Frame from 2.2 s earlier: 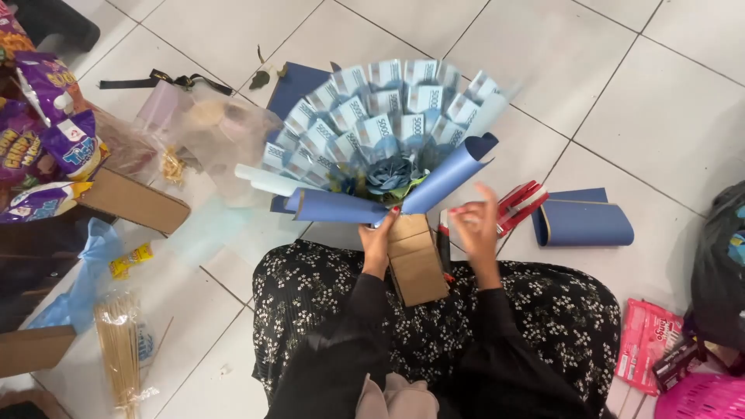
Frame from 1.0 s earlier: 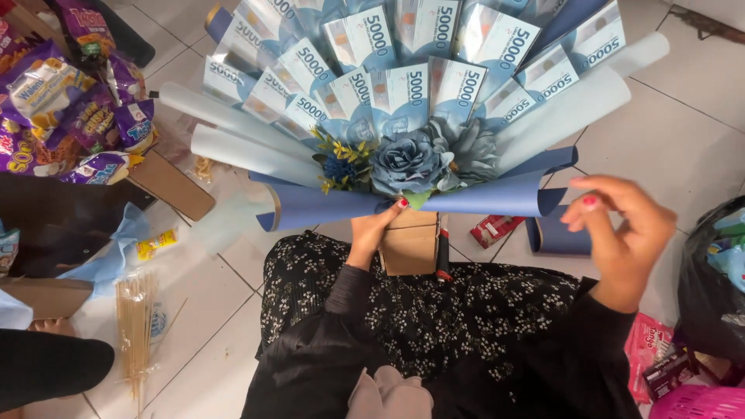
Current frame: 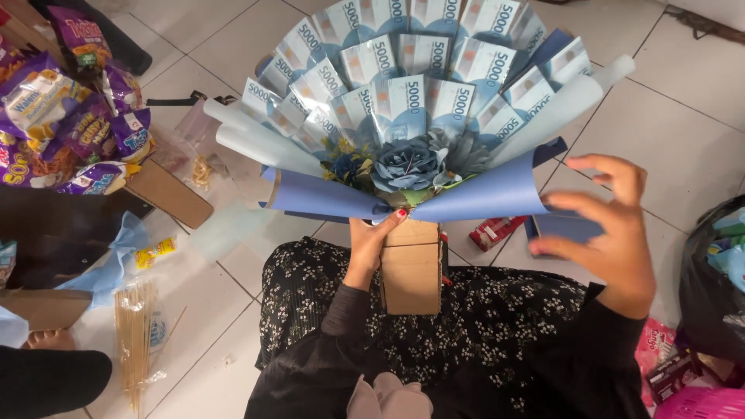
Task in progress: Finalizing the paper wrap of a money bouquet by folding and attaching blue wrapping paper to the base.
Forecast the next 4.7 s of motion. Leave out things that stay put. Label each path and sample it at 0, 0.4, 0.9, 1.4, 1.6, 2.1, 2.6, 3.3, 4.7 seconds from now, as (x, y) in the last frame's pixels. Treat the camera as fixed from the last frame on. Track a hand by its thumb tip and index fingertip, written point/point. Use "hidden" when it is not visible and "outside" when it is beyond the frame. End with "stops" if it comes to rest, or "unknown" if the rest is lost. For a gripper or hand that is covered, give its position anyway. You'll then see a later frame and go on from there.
blue money bouquet with cardboard base: (406, 157) (411, 165) (427, 172) (435, 161) (434, 160) (435, 164) (425, 168) (409, 166) (394, 173)
left hand: (401, 211)/(375, 189) (408, 221)/(399, 206) (433, 244)/(416, 217) (426, 234)/(425, 216) (433, 235)/(431, 216) (437, 241)/(433, 218) (435, 243)/(429, 216) (427, 243)/(399, 215) (422, 261)/(406, 232)
right hand: (529, 245)/(547, 203) (549, 239)/(597, 169) (424, 237)/(446, 205) (418, 217)/(447, 202) (429, 214)/(457, 202) (434, 216)/(468, 200) (436, 222)/(471, 196) (430, 231)/(459, 209) (425, 221)/(432, 223)

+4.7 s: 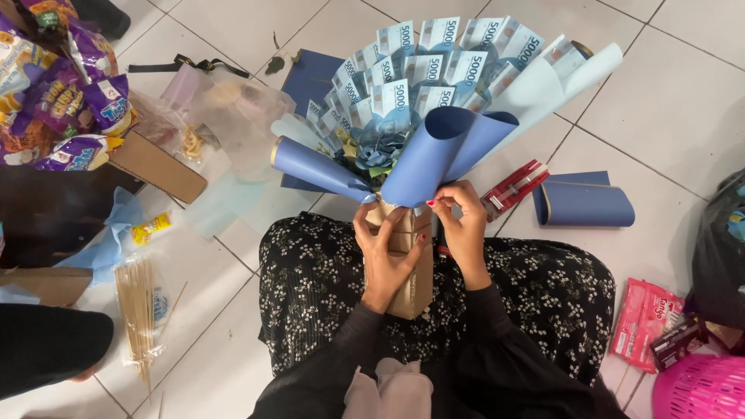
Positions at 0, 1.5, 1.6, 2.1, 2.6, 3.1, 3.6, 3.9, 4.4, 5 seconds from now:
blue money bouquet with cardboard base: (393, 145) (398, 145) (401, 144) (405, 142) (417, 147) (413, 148) (411, 153) (412, 157) (398, 151) (401, 159)
left hand: (423, 240)/(406, 210) (431, 243)/(421, 218) (432, 244)/(423, 218) (427, 236)/(429, 213) (425, 233)/(436, 219) (423, 230)/(435, 218) (423, 232)/(425, 224) (425, 236)/(418, 231) (429, 223)/(403, 238) (440, 226)/(408, 245)
right hand: (427, 197)/(434, 199) (433, 212)/(452, 211) (433, 207)/(447, 217) (445, 212)/(452, 214) (524, 193)/(530, 172) (524, 222)/(532, 199) (524, 225)/(534, 204) (533, 222)/(536, 229) (555, 211)/(558, 195) (451, 261)/(447, 196)

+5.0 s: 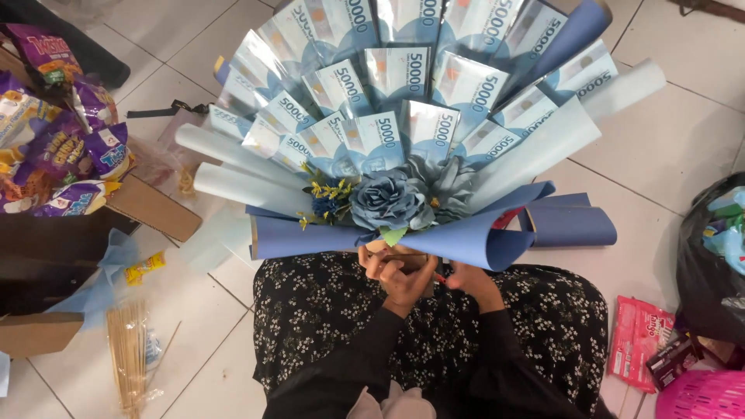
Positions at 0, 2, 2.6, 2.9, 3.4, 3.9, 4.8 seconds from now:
blue money bouquet with cardboard base: (389, 186) (413, 182) (410, 186) (386, 140) (381, 165) stops
left hand: (429, 249)/(399, 268) (417, 249)/(368, 219) (396, 233)/(366, 224) (413, 219)/(359, 205) (415, 238)/(377, 215) (392, 202)/(386, 188) (392, 204)/(392, 196)
right hand: (442, 283)/(435, 220) (495, 205)/(475, 186) (505, 201)/(479, 198) (436, 233)/(435, 209) (420, 244)/(418, 234) (406, 200)/(420, 189) (405, 199)/(412, 195)

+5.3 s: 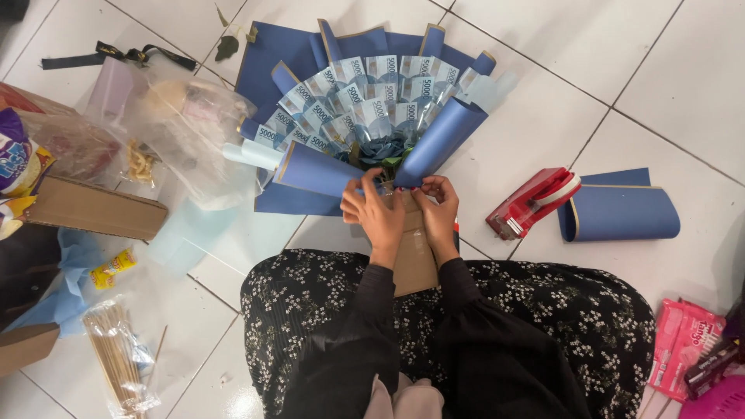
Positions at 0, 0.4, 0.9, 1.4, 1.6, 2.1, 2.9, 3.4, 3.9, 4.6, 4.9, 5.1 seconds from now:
left hand: (397, 196)/(380, 178) (393, 205)/(362, 202) (393, 207)/(358, 203) (413, 193)/(395, 174) (411, 188)/(395, 178) (413, 189)/(395, 180) (390, 190)/(392, 191) (388, 192)/(390, 189) (392, 196)/(393, 196) stops
right hand: (414, 189)/(425, 181) (411, 188)/(432, 179) (410, 188)/(435, 176) (436, 177)/(437, 165) (440, 167)/(437, 169) (459, 154)/(462, 146) (421, 196)/(436, 180) (419, 194)/(435, 180) (419, 194)/(431, 181) (418, 197)/(431, 181) (394, 188)/(421, 183) (389, 188)/(418, 182)

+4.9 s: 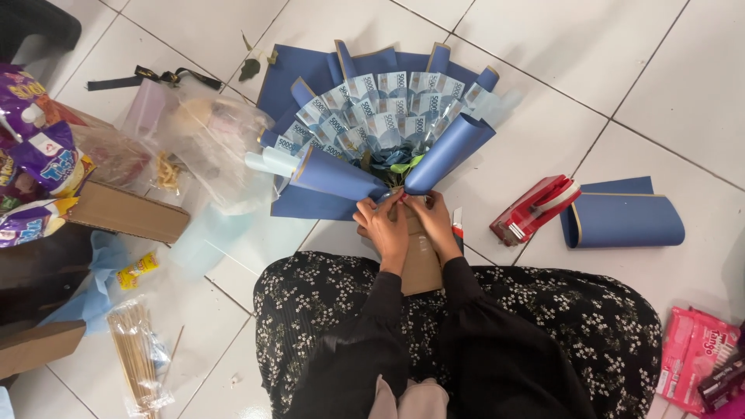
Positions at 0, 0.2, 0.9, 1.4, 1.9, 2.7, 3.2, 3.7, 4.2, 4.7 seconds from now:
blue money bouquet with cardboard base: (392, 155) (391, 155) (390, 156) (393, 158) (404, 154) (421, 171) (410, 174) (415, 178) (416, 185) (429, 181)
left hand: (397, 203)/(400, 196) (394, 204)/(399, 196) (396, 206)/(398, 194) (396, 209)/(402, 198) (405, 229)/(411, 219) (440, 267)/(386, 233) (430, 261)/(388, 230) (442, 271)/(408, 244) (442, 271)/(410, 248) (438, 260)/(401, 230)
right hand: (399, 192)/(426, 189) (394, 191)/(423, 188) (399, 192)/(423, 190) (399, 195)/(418, 197) (405, 218)/(430, 193) (432, 248)/(469, 213) (438, 270)/(475, 229) (436, 267)/(466, 224) (441, 271)/(467, 227) (425, 284)/(461, 223)

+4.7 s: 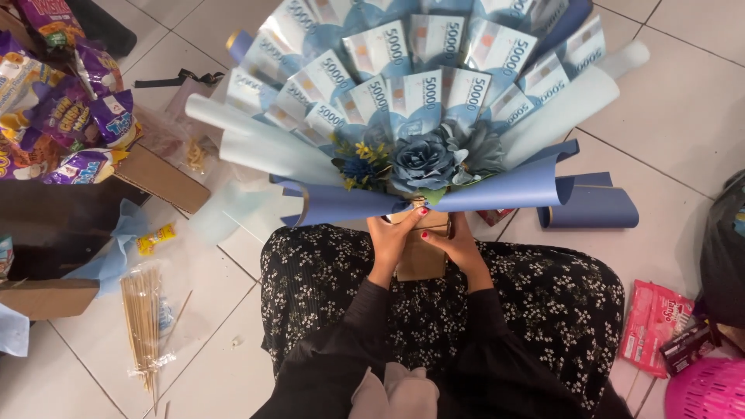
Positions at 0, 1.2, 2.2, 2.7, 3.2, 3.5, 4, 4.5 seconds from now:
blue money bouquet with cardboard base: (423, 154) (431, 106) (429, 95) stops
small blue wrapping paper sheet: (339, 170) (339, 170) (339, 170) (343, 191) (351, 185) (351, 204) (412, 223) (428, 274)
left hand: (427, 210)/(398, 189) (412, 195)/(403, 183) (427, 210)/(406, 193) (401, 221)/(386, 195) (389, 219)/(385, 204) (385, 212)/(385, 208) (422, 258)/(412, 231) (381, 248)/(394, 228)
right hand: (416, 233)/(448, 188) (433, 199)/(453, 189) (516, 215)/(537, 209) (513, 219)/(537, 200) (472, 221)/(476, 206) (465, 226)/(471, 208) (426, 223)/(434, 227) (468, 260)/(454, 252)

